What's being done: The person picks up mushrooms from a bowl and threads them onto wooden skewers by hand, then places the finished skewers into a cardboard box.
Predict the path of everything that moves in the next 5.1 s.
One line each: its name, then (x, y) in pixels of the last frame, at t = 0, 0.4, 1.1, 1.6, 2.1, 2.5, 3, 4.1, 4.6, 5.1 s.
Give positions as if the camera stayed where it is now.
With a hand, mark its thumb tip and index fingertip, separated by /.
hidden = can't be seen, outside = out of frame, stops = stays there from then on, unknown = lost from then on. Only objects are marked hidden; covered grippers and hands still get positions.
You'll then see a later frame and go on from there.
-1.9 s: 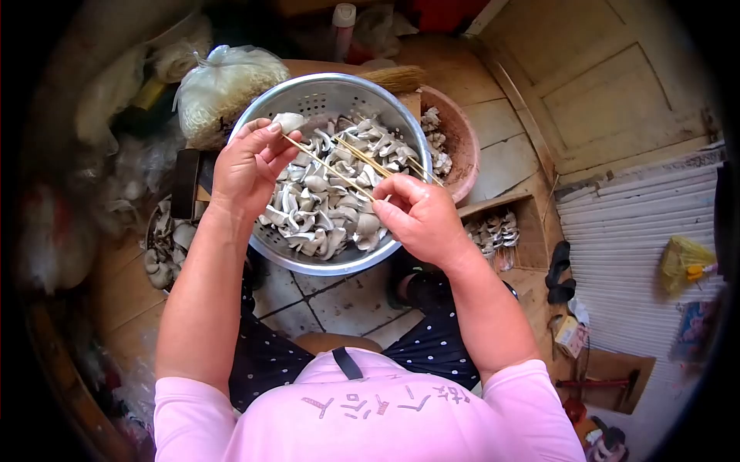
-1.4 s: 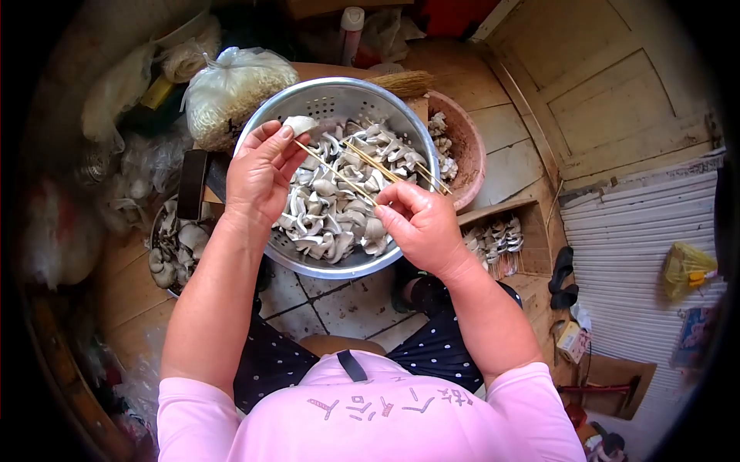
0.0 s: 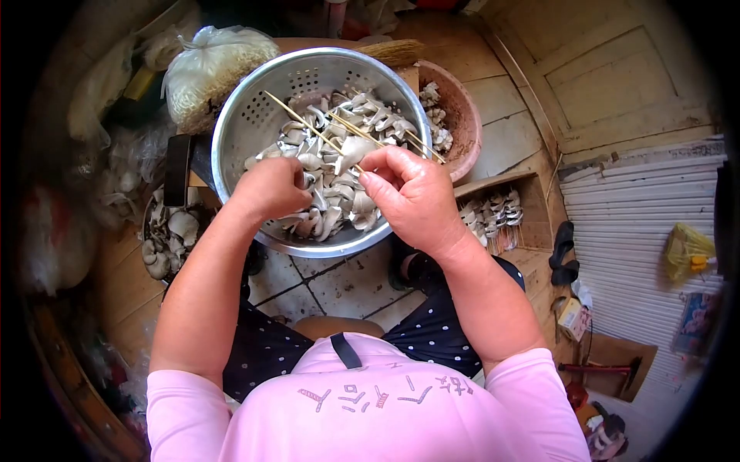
wooden skewer: (314, 132) (312, 135) (310, 139) (312, 138) (317, 143) (319, 131) (347, 109) (326, 134) stops
oyster mushroom piece: (354, 150) (354, 152) (349, 156) (354, 154) (358, 156) (359, 146) (386, 133) (368, 152) (375, 150) (369, 151)
oyster mushroom piece: hidden hidden (288, 108) (263, 95) (293, 114) (336, 138) (361, 127) (342, 149) (348, 149) (341, 151)
oyster mushroom piece: hidden hidden hidden hidden hidden hidden hidden (276, 90) (289, 94) (332, 125)
left hand: (303, 195)/(296, 189) (294, 179)/(287, 174) (266, 122)/(278, 106) (245, 101)/(252, 95) (278, 118)/(280, 117) (332, 141)/(330, 139) (330, 153)/(330, 144) (262, 93)/(274, 93) (279, 94)/(287, 96) (327, 126)/(331, 131)
right hand: (369, 179)/(368, 169) (366, 179)/(367, 172) (364, 182)/(365, 174) (368, 180)/(367, 170) (373, 181)/(371, 172) (373, 172)/(368, 161) (397, 161)/(394, 151) (381, 177)/(379, 167) (386, 178)/(380, 163) (380, 177)/(373, 160)

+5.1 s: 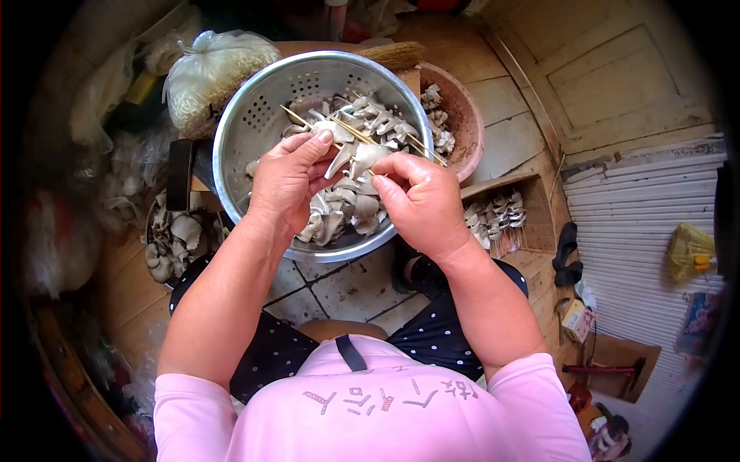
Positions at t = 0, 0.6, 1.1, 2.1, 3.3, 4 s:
wooden skewer: (330, 140) (327, 139) (335, 135) (332, 155) (327, 151) (323, 153)
oyster mushroom piece: (332, 131) (334, 130) (341, 127) (336, 148) stops
oyster mushroom piece: hidden hidden hidden (310, 165) (285, 115) (313, 137)
left hand: (327, 132)/(331, 136) (327, 132)/(329, 134) (300, 201)/(288, 193) (315, 169)/(308, 157) (271, 119)/(268, 112) (306, 143)/(301, 134)
right hand: (381, 182)/(374, 165) (379, 176)/(378, 169) (389, 173)/(387, 165) (385, 188)/(379, 175) (385, 187)/(384, 177) (376, 188)/(375, 178)

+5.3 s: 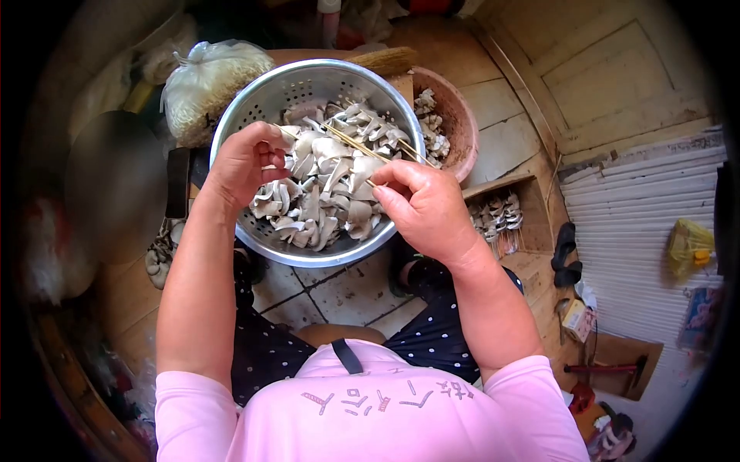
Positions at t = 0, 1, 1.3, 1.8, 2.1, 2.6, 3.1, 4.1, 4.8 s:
wooden skewer: (326, 156) (331, 148) (330, 149) (326, 153) (326, 156) (339, 136) (377, 114) hidden hidden
oyster mushroom piece: (367, 169) (371, 164) (371, 164) (367, 168) (364, 169) (373, 149) (398, 125) (391, 131) (391, 131)
oyster mushroom piece: (338, 172) (346, 167) (347, 168) (343, 172) (341, 173) (349, 152) (380, 125) hidden hidden
oyster mushroom piece: (331, 148) (335, 143) (335, 145) (332, 148) (329, 150) (339, 130) (376, 108) (371, 115) (371, 115)
oyster mushroom piece: (306, 143) (313, 138) (314, 140) (312, 138) (311, 139) (321, 122) (362, 106) hidden hidden
oyster mushroom piece: (281, 144) (277, 112) (280, 112) (287, 120) (290, 126) (302, 109) (350, 96) hidden hidden
left hand: (275, 130)/(281, 135) (267, 115)/(275, 113) (269, 115)/(277, 113) (274, 121)/(280, 125) (281, 130)/(285, 135) (280, 125)/(283, 124) (290, 130)/(290, 125) (294, 144)/(296, 140) (286, 228)/(286, 214)
right hand: (381, 189)/(379, 179) (386, 187)/(384, 181) (386, 188)/(385, 182) (383, 191)/(379, 182) (380, 193)/(378, 187) (386, 175)/(384, 165) (409, 137)/(410, 131) (390, 167)/(393, 164) (390, 168)/(393, 165)

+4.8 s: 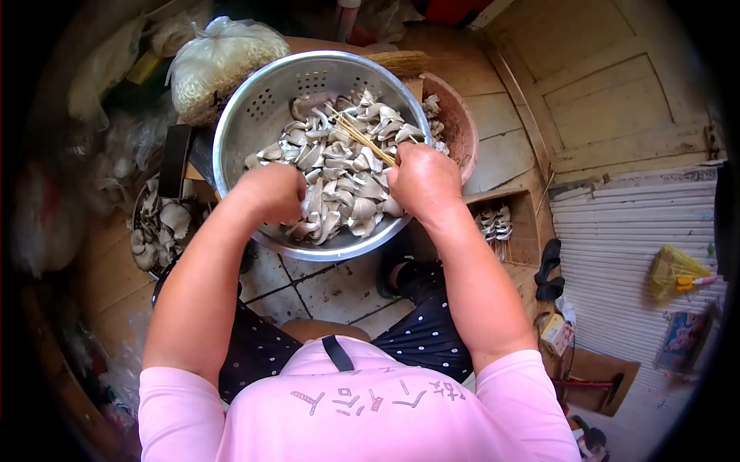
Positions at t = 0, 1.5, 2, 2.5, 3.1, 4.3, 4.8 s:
wooden skewer: (364, 140) (317, 141) (321, 134) (321, 137) (330, 128) (322, 134) (325, 136)
oyster mushroom piece: hidden (266, 90) (283, 92) (364, 158) (368, 154) (365, 158) (368, 161)
left hand: (288, 218)/(289, 204) (253, 93)/(264, 93) (267, 96)/(275, 99) (352, 157)/(348, 162) (319, 206)/(311, 189) (251, 92)/(260, 90) (256, 91)/(263, 91)
right hand: (401, 168)/(403, 166) (374, 186)/(371, 182) (380, 183)/(376, 180) (372, 179)/(370, 176) (379, 175)/(380, 169) (381, 182)/(378, 175) (384, 183)/(381, 178)

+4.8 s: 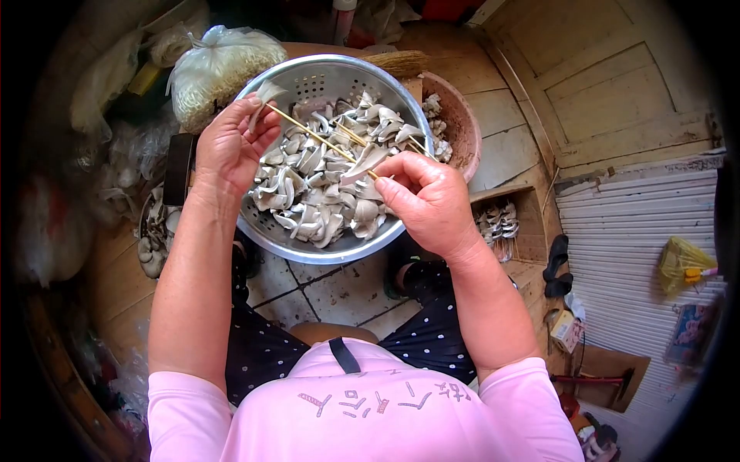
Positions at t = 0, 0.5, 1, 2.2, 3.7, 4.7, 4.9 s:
oyster mushroom piece: (266, 96) (277, 98) (343, 151) (346, 145) (343, 154) (339, 152) (337, 150)
oyster mushroom piece: hidden hidden hidden hidden (285, 101) (310, 116) (323, 128)
left hand: (253, 98)/(260, 97) (262, 100)/(268, 102) (332, 149)/(335, 153) (323, 186)/(323, 173) (273, 109)/(283, 111) (300, 115)/(308, 126) (313, 125)/(315, 137)
right hand: (382, 185)/(379, 179) (383, 185)/(381, 181) (379, 185)/(377, 181) (379, 179)/(380, 174) (379, 189)/(378, 184) (367, 189)/(369, 184) (366, 187)/(371, 183)

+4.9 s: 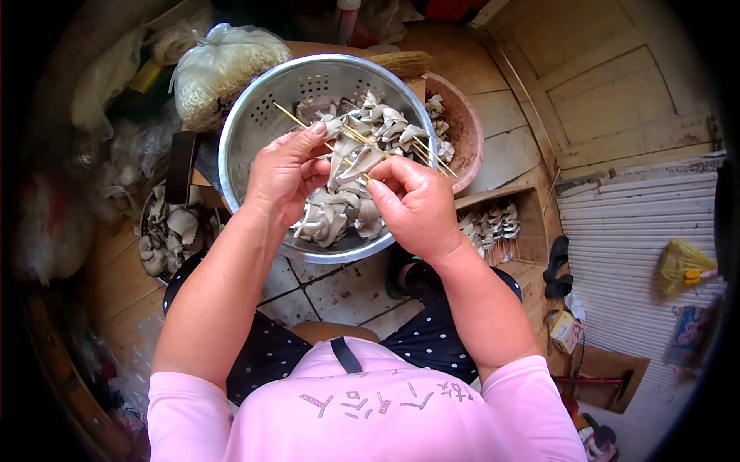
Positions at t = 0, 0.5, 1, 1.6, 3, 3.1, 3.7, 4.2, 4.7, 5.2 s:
wooden skewer: (323, 142) (323, 144) (324, 143) (334, 131) (334, 134) (331, 134) (323, 142) stops
oyster mushroom piece: hidden hidden hidden hidden (300, 111) (298, 109) (280, 97) (276, 95) (285, 97) (315, 117)
left hand: (319, 125)/(321, 136) (321, 125)/(324, 136) (326, 128)/(328, 138) (305, 119)/(309, 127) (275, 103)/(287, 101) (274, 102)/(284, 99) (259, 99)/(255, 95) (255, 99)/(251, 94) (267, 106)/(261, 102) (297, 124)/(289, 120)
right hand: (372, 187)/(377, 183) (374, 187)/(378, 183) (374, 190)/(375, 186) (383, 179)/(385, 175) (389, 182)/(387, 175) (387, 182)/(386, 175) (383, 188)/(383, 182) stops

